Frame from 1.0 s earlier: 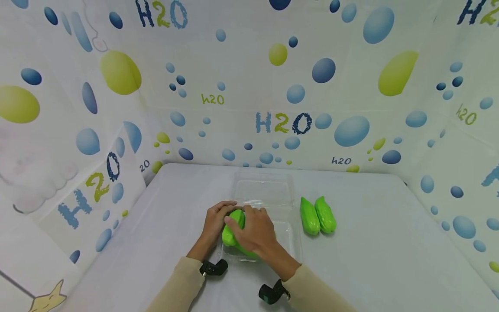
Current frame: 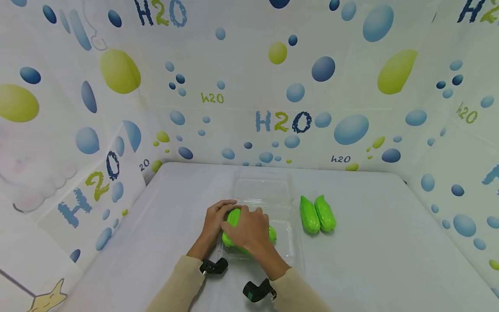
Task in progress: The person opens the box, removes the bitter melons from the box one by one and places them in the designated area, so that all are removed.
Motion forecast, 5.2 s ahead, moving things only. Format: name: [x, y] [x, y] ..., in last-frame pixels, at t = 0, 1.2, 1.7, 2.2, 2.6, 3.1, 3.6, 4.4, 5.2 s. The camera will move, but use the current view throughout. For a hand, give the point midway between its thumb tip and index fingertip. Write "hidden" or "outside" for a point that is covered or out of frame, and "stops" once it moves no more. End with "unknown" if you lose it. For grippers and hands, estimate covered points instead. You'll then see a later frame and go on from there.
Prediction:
green bitter melon: [232, 227] [237, 224] [238, 220] [245, 213] [248, 207] [253, 203] [270, 196] [292, 191] [306, 192]
right hand: [228, 217] [232, 214] [234, 209] [240, 201] [245, 198] [252, 194] [268, 190] [292, 187] [306, 188]

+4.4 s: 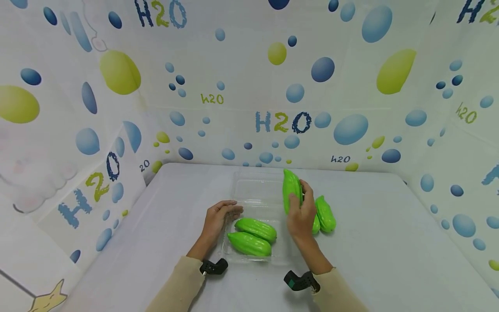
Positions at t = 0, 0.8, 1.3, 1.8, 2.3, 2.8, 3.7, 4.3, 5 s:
green bitter melon: [292, 192] [306, 193] [314, 193] [323, 195] [329, 196] [335, 198] [340, 206] [338, 210] [336, 212]
right hand: [291, 187] [306, 188] [313, 188] [322, 189] [330, 189] [335, 190] [338, 197] [336, 201] [332, 203]

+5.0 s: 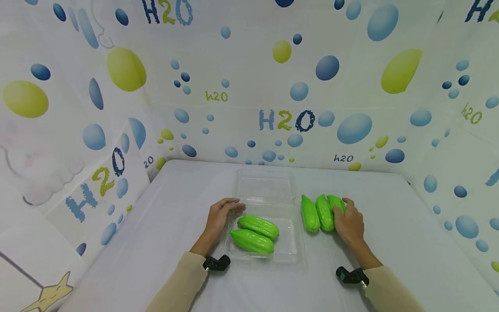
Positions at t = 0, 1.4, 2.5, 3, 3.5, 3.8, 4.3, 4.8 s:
right hand: [335, 202] [316, 201] [273, 212] [269, 214] [259, 215] [256, 215] [254, 214] [250, 218]

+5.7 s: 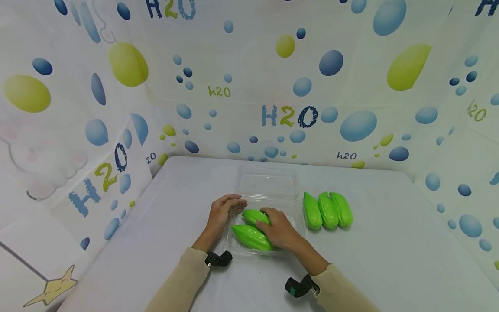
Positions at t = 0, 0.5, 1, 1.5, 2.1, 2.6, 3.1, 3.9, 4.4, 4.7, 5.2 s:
green bitter melon: [260, 220] [261, 217] [266, 213] [273, 205] [284, 197] [294, 195] [305, 195] [326, 197] [337, 197] [342, 197] [351, 197]
right hand: [252, 215] [254, 212] [259, 208] [266, 199] [279, 192] [289, 190] [300, 190] [321, 193] [333, 194] [338, 193] [348, 193]

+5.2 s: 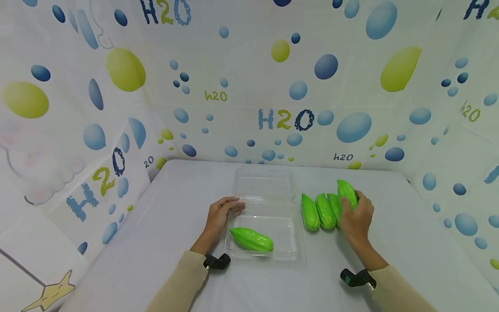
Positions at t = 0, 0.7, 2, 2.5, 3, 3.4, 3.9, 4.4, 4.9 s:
green bitter melon: [348, 198] [356, 200] [353, 206] [353, 208] stops
right hand: [345, 193] [353, 195] [349, 202] [348, 203] [349, 202] [351, 201] [341, 195] [325, 195] [312, 197]

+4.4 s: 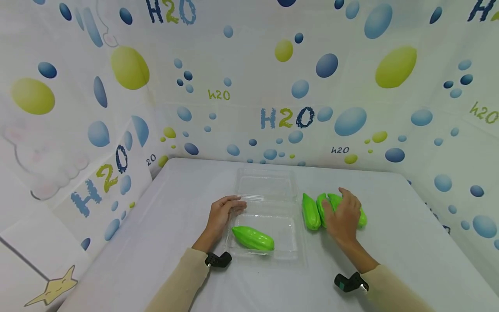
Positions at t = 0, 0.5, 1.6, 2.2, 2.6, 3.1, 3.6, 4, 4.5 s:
right hand: [327, 195] [314, 196] [283, 202] [272, 207] [267, 215] [260, 219] [249, 225] [245, 226] [244, 229]

